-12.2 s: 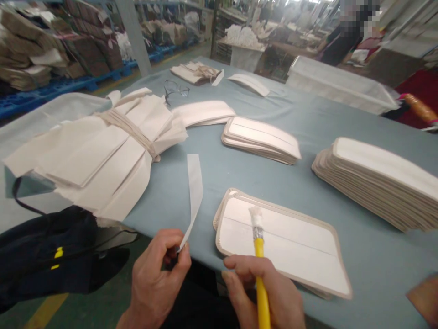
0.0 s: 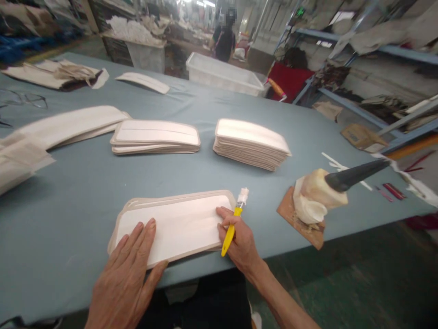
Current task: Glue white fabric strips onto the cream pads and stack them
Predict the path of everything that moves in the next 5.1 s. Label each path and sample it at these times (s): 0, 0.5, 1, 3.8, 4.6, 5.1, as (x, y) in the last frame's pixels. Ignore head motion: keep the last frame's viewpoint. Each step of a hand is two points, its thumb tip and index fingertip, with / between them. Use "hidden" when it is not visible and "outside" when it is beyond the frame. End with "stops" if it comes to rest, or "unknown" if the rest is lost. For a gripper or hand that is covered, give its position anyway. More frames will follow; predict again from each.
yellow-handled glue brush: (235, 219) (255, 232) (262, 229) (292, 183) (245, 224) (246, 227)
white fabric strip: (183, 225) (173, 230) (190, 219) (256, 133) stops
cream pad with beige border: (179, 228) (173, 232) (190, 223) (256, 134) stops
right hand: (221, 226)/(222, 226) (242, 231)/(246, 230) (239, 238)/(246, 231) (267, 178)/(276, 178) (225, 223)/(233, 223) (228, 228)/(235, 226)

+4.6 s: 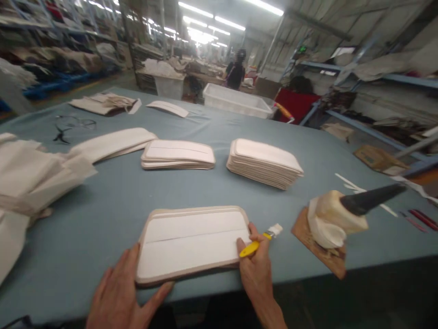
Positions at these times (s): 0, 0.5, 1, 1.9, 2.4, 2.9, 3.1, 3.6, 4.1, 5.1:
yellow-handled glue brush: (261, 241) (262, 245) (281, 258) (273, 255) (272, 253) (271, 243) (271, 240) (271, 241) (268, 242) (196, 242)
small stack of cream pads with center line: (195, 242) (195, 238) (205, 231) (195, 240) (202, 241) stops
right hand: (241, 239)/(248, 240) (244, 244)/(251, 242) (252, 265)/(266, 261) (246, 259)/(257, 257) (245, 272)/(259, 262) (247, 270)/(258, 252) (250, 267)/(259, 250) (247, 262)/(256, 248) (244, 262)/(254, 254) (167, 289)/(179, 260)

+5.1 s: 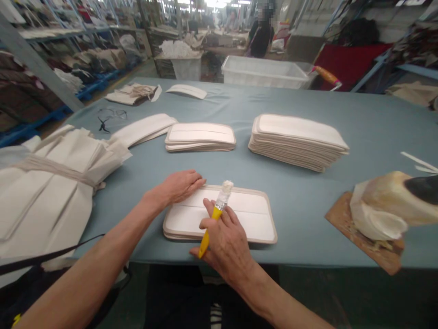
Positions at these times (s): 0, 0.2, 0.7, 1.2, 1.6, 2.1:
yellow-handled glue brush: (216, 216) (204, 209) (202, 206) (201, 204) (217, 210) (268, 209)
small stack of cream pads with center line: (220, 216) (222, 216) (215, 212) (215, 210) stops
left hand: (204, 188)/(200, 185) (202, 196)/(198, 192) (201, 187)/(198, 193) (205, 181)/(200, 188) (216, 179)/(213, 182) (257, 197)/(248, 192)
right hand: (191, 252)/(200, 229) (184, 245)/(187, 221) (177, 239)/(190, 214) (174, 231)/(192, 212) (191, 239)/(207, 217) (241, 237)/(252, 218)

